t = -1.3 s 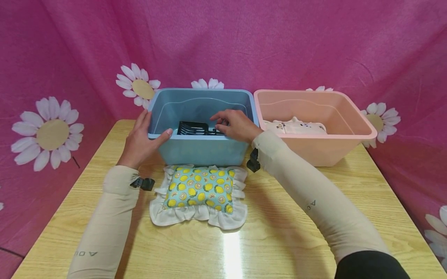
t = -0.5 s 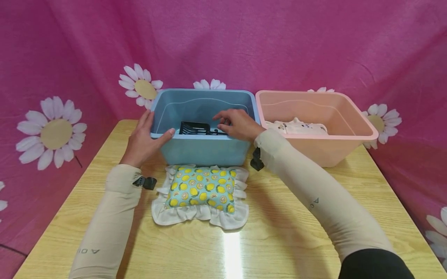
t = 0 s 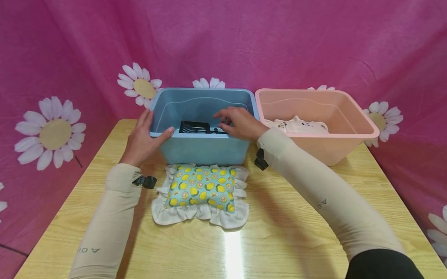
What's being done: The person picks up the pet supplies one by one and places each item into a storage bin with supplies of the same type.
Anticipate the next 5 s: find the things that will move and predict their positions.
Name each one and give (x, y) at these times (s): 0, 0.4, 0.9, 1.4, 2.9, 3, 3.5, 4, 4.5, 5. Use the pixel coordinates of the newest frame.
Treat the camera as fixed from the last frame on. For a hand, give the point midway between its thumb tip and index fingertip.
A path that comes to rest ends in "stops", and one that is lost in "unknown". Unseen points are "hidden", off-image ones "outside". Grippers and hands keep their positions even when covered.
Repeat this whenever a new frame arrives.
right hand: (219, 123) (220, 124) (224, 126) (221, 137) (202, 173) (201, 174) (197, 178) (195, 183) stops

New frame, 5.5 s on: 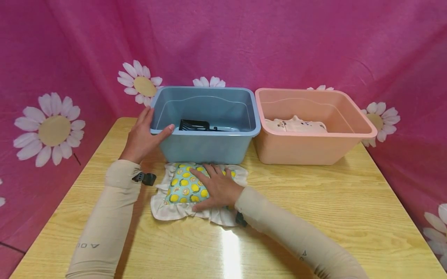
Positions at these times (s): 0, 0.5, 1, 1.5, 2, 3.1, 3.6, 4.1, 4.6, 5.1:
lemon-print pillow with white ruffles: (200, 188) (200, 188) (201, 188) (202, 188) (203, 185) (228, 174) (257, 166) (280, 152) (296, 141) (309, 130)
right hand: (195, 186) (196, 187) (197, 184) (199, 184) (200, 180) (225, 170) (253, 164) (277, 150) (291, 139) (304, 128)

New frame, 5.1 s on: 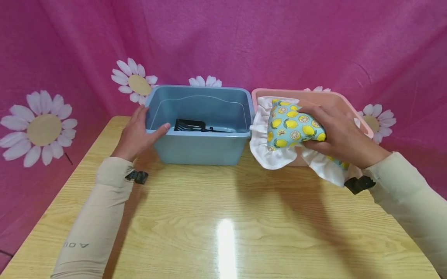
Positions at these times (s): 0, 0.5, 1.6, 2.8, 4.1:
lemon-print pillow with white ruffles: (305, 132) (315, 121) (303, 114) (297, 122) (298, 122)
right hand: (300, 130) (306, 121) (288, 117) (287, 122) (286, 121)

